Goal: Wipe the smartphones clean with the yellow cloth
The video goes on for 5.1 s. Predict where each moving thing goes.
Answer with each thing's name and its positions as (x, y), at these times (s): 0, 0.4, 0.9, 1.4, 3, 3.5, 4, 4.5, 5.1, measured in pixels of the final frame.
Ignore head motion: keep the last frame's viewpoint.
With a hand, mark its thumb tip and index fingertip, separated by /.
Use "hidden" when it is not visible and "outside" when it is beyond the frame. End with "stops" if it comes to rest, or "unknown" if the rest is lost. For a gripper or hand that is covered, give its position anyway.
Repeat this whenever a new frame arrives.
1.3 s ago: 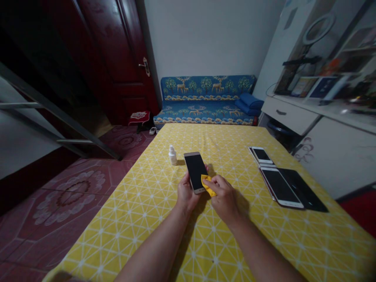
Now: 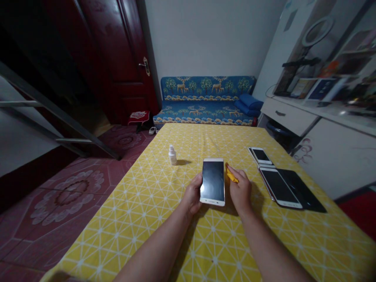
gold smartphone: (213, 182) (203, 174) (206, 179) (210, 186) (216, 190) (213, 187) (212, 188) (216, 188) (216, 185)
yellow cleaning cloth: (231, 175) (212, 187) (215, 185) (225, 178) (236, 177) (227, 179) (232, 176) (237, 174) (225, 175)
right hand: (233, 179)/(226, 164) (217, 187)/(205, 178) (221, 186)/(208, 179) (230, 180)/(219, 168) (231, 180)/(227, 165) (225, 172)/(218, 174) unknown

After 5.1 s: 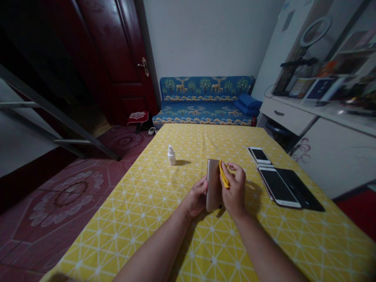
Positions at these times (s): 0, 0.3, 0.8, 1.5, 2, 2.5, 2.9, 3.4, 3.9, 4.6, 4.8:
gold smartphone: (214, 185) (214, 185) (215, 186) (217, 186) (211, 182) (208, 178) (213, 183) (215, 185) (216, 188) (211, 183) (207, 179)
yellow cleaning cloth: (224, 175) (224, 175) (219, 180) (226, 175) (213, 181) (209, 186) (221, 177) (220, 179) (225, 177) (213, 185) (213, 188)
left hand: (211, 182)/(217, 173) (211, 182)/(217, 173) (214, 184)/(219, 174) (212, 183)/(219, 174) (209, 180)/(215, 172) (205, 177)/(210, 175) (210, 180)/(216, 171) (212, 182)/(218, 173) (215, 186)/(222, 176) (208, 181)/(215, 179) (203, 177)/(211, 179)
right hand: (226, 176)/(222, 162) (225, 176)/(222, 162) (219, 181)/(216, 164) (230, 182)/(225, 162) (217, 184)/(210, 166) (214, 187)/(204, 171) (225, 183)/(218, 164) (223, 181)/(216, 163) (228, 179)/(223, 160) (213, 185)/(205, 173) (210, 187)/(202, 175)

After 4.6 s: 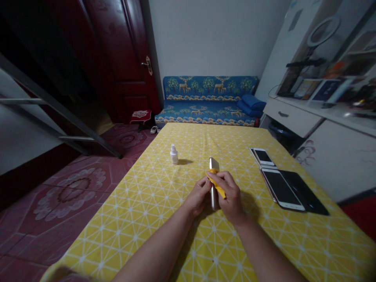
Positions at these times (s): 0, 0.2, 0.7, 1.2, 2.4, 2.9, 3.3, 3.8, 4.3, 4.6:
gold smartphone: (214, 183) (210, 179) (202, 172) (200, 173) (209, 178) (214, 181) (216, 183) (218, 186) (211, 180) (206, 176)
yellow cleaning cloth: (216, 185) (215, 187) (210, 190) (215, 187) (216, 182) (223, 177) (216, 181) (230, 173) (222, 178) (219, 182)
left hand: (211, 180)/(218, 179) (206, 177)/(214, 178) (196, 169)/(210, 173) (190, 168)/(206, 166) (202, 173)/(210, 172) (208, 176)/(215, 173) (212, 178)/(218, 177) (212, 180)/(220, 178) (200, 172)/(213, 174) (197, 170)/(209, 170)
right hand: (215, 185)/(208, 173) (213, 186)/(205, 175) (211, 190)/(199, 181) (216, 187)/(206, 181) (215, 180)/(213, 171) (227, 181)/(219, 165) (216, 178)/(210, 166) (235, 176)/(226, 160) (226, 179)/(214, 171) (223, 182)/(210, 176)

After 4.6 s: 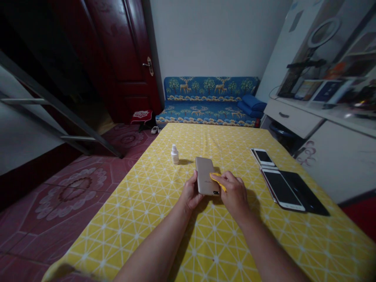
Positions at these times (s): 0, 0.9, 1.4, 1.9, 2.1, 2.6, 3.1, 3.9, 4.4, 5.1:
gold smartphone: (207, 176) (200, 172) (201, 173) (199, 173) (200, 174) (212, 185) (215, 190) (207, 173) stops
yellow cleaning cloth: (220, 182) (205, 193) (222, 183) (214, 192) (212, 192) (230, 179) (239, 176) (234, 175) (224, 182) (215, 188)
left hand: (198, 170)/(209, 170) (193, 169)/(203, 166) (192, 168)/(205, 164) (193, 171)/(201, 169) (194, 172)/(201, 172) (207, 175)/(212, 177) (210, 178)/(212, 181) (204, 176)/(204, 170) (203, 175)/(202, 173) (203, 175)/(204, 174)
right hand: (223, 182)/(211, 176) (210, 195)/(196, 185) (222, 182)/(213, 173) (213, 192)/(204, 182) (213, 193)/(202, 185) (229, 177)/(223, 167) (236, 171)/(233, 164) (231, 172)/(233, 165) (223, 180)/(217, 169) (219, 187)/(208, 178)

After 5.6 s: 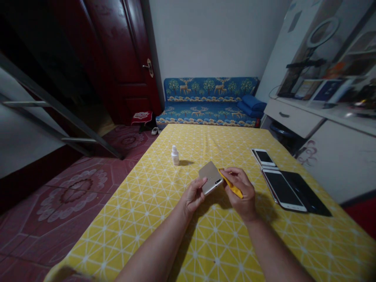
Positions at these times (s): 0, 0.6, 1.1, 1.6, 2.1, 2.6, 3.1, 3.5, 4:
gold smartphone: (210, 178) (211, 182) (228, 178) (222, 185) (220, 186) (212, 180) (215, 183) (211, 180) (207, 176)
yellow cleaning cloth: (231, 185) (227, 192) (246, 182) (239, 183) (241, 179) (238, 175) (227, 171) (216, 169) (204, 178)
left hand: (208, 179)/(209, 177) (207, 180)/(209, 180) (203, 173)/(209, 178) (211, 179)/(225, 184) (209, 178)/(227, 186) (200, 172)/(217, 179) (205, 175)/(221, 182) (202, 173)/(214, 175) (198, 171)/(208, 174)
right hand: (227, 183)/(222, 171) (217, 190)/(214, 183) (245, 169)/(244, 174) (237, 169)/(239, 182) (234, 170)/(235, 177) (242, 171)/(240, 167) (229, 174)/(225, 168) (215, 186)/(213, 167) (211, 193)/(199, 186)

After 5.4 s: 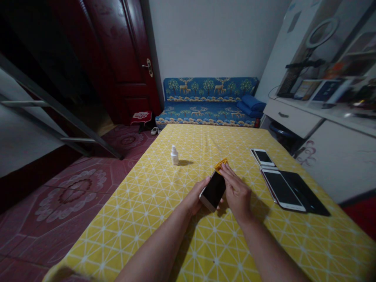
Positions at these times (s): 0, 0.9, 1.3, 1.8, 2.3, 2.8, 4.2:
gold smartphone: (215, 189) (200, 170) (195, 168) (205, 172) (213, 179) (218, 183) (199, 170)
yellow cleaning cloth: (222, 166) (197, 184) (205, 179) (208, 176) (223, 167) (216, 167) (218, 171)
left hand: (208, 177)/(221, 184) (191, 169)/(205, 171) (188, 168)/(199, 166) (196, 171)/(205, 171) (206, 174)/(215, 175) (209, 177)/(217, 179) (193, 171)/(198, 170)
right hand: (227, 180)/(219, 169) (210, 194)/(193, 191) (217, 191)/(200, 187) (220, 188)/(204, 180) (232, 179)/(219, 169) (226, 181)/(213, 171) (230, 181)/(218, 174)

